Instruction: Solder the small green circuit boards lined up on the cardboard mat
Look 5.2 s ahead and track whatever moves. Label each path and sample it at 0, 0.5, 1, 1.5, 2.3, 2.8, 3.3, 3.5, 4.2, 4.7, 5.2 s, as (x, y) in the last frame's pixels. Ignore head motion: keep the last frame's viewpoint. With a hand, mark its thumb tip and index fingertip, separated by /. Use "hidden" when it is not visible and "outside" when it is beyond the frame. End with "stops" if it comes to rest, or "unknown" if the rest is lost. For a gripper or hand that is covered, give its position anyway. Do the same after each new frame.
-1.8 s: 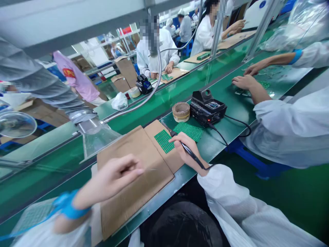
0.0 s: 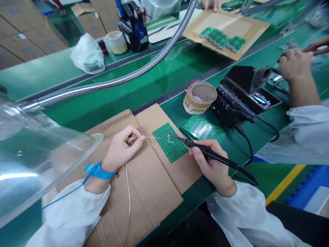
black soldering iron: (202, 149) (204, 149) (205, 151) (206, 152) (210, 155) (211, 157) (211, 158) (217, 157) (214, 159) (218, 162) (220, 165)
silver solder wire: (126, 168) (127, 169) (128, 172) (131, 173) (130, 174) (131, 175) (131, 178) (129, 181) (133, 181) (134, 182) (136, 184)
left hand: (142, 137)/(138, 140) (144, 139)/(141, 142) (147, 141)/(143, 145) (150, 142)/(146, 147) (152, 144)/(147, 149) (155, 146)/(149, 150) (155, 145)/(153, 148) (161, 150)/(158, 151) (158, 145)/(156, 147) (161, 147)/(158, 149) (164, 151)/(162, 153)
right hand: (192, 148)/(194, 144) (196, 147)/(197, 144) (197, 147)/(197, 146) (198, 148)/(198, 147) (200, 151)/(200, 150) (200, 153)/(200, 153) (200, 153)/(200, 152) (209, 152)/(208, 151) (205, 155)/(204, 153) (210, 157)/(209, 155) (211, 160)/(210, 158)

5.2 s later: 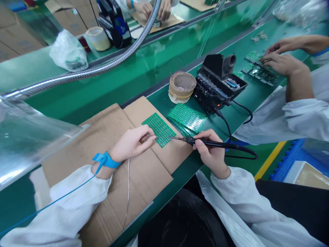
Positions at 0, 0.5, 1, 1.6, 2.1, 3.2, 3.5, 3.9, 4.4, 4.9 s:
black soldering iron: (202, 143) (203, 143) (202, 143) (200, 142) (202, 139) (196, 135) (193, 136) (193, 136) (191, 132) (190, 133)
left hand: (153, 137)/(151, 139) (156, 139)/(154, 141) (154, 139)/(152, 141) (155, 138)/(153, 140) (150, 130)/(150, 132) (150, 132)/(148, 133) (149, 132)/(148, 133) (149, 131)/(149, 133) (146, 128)/(146, 129) (148, 129)/(148, 131)
right hand: (195, 139)/(194, 138) (197, 140)/(196, 140) (196, 141)/(196, 140) (194, 139)/(194, 139) (198, 135)/(196, 135) (192, 132)/(191, 132) (187, 132)/(187, 133) (187, 133)/(186, 132) (186, 131)/(185, 129) (183, 130)/(183, 131)

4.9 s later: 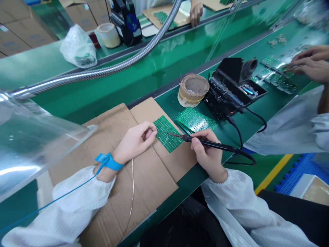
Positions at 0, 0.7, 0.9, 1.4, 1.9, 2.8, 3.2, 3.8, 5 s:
black soldering iron: (199, 141) (197, 138) (196, 138) (197, 138) (196, 136) (184, 142) (191, 137) (189, 136) (184, 132)
silver solder wire: (133, 170) (133, 168) (134, 168) (136, 168) (136, 166) (125, 169) (123, 168) (124, 169) (126, 167)
small green circuit board: (167, 134) (167, 134) (167, 134) (167, 134) (167, 134) (162, 142) stops
left hand: (154, 133)/(155, 134) (151, 128)/(151, 130) (152, 129)/(152, 130) (153, 129)/(153, 130) (153, 125)/(153, 127) (145, 125)/(142, 127) (144, 131)/(141, 131) (144, 130)/(142, 130) (144, 125)/(142, 126)
right hand: (192, 137)/(192, 137) (190, 134)/(189, 133) (189, 134)/(188, 134) (189, 134)/(189, 133) (190, 133)/(188, 131) (175, 135)/(168, 128) (184, 134)/(183, 134) (182, 134)/(181, 133) (176, 133)/(176, 130)

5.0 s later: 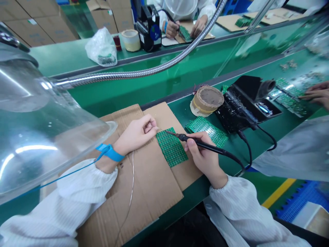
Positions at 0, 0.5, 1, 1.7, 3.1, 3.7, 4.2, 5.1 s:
black soldering iron: (196, 141) (197, 141) (196, 142) (201, 145) (203, 153) (200, 153) (200, 153) (207, 159)
left hand: (155, 129)/(154, 129) (154, 129)/(153, 130) (154, 131)/(154, 131) (157, 133)/(155, 134) (158, 136)/(156, 136) (158, 136)/(155, 136) (158, 136)/(155, 136) (160, 139)/(158, 140)
right hand: (187, 140)/(187, 138) (191, 138)/(189, 137) (190, 140)/(189, 139) (196, 142)/(194, 142) (199, 150)/(196, 149) (193, 150)/(192, 149) (193, 150)/(192, 148) (201, 156)/(199, 154)

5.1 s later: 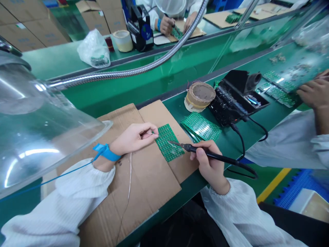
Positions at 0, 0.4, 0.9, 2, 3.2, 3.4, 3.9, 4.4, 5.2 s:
black soldering iron: (201, 151) (199, 151) (200, 153) (202, 158) (203, 163) (204, 165) (208, 169) (206, 169) (205, 170)
silver solder wire: (131, 168) (130, 170) (131, 170) (131, 172) (132, 174) (133, 176) (135, 179) stops
left hand: (156, 135)/(155, 136) (156, 137)/(155, 138) (158, 139)/(158, 140) (160, 145)/(157, 146) (163, 149)/(159, 150) (164, 151)/(160, 152) (161, 153)/(160, 155) (163, 154)/(161, 156) (163, 156)/(160, 159)
right hand: (196, 148)/(194, 147) (192, 148)/(190, 147) (194, 149)/(192, 148) (196, 155)/(195, 154) (199, 161)/(197, 159) (200, 162)/(198, 161) (206, 166)/(203, 164) (203, 165)/(200, 164) (201, 168)/(198, 165)

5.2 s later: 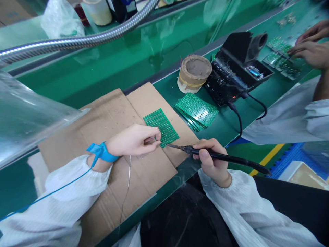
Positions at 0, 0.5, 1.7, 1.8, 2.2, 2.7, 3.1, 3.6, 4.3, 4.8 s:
black soldering iron: (201, 152) (201, 150) (199, 138) (197, 137) (194, 139) (193, 138) (192, 137) (190, 135) (188, 129) (189, 129)
silver solder wire: (130, 168) (129, 168) (129, 149) (122, 150) (124, 154) (124, 154) (124, 153) (124, 152) (119, 159) (121, 157)
left hand: (158, 142)/(154, 145) (156, 141)/(154, 144) (149, 121)/(151, 123) (150, 125)/(149, 127) (146, 130)/(145, 131) (148, 130)/(146, 131) (146, 128)/(145, 129) (146, 128)/(145, 129) (145, 122)/(143, 123) (145, 122)/(143, 123)
right hand: (197, 151)/(194, 148) (197, 149)/(194, 146) (196, 135)/(193, 134) (195, 134)/(191, 133) (190, 135)/(187, 136) (189, 135)/(186, 135) (187, 134)/(183, 132) (185, 134)/(182, 131) (184, 127)/(181, 127) (185, 126)/(182, 126)

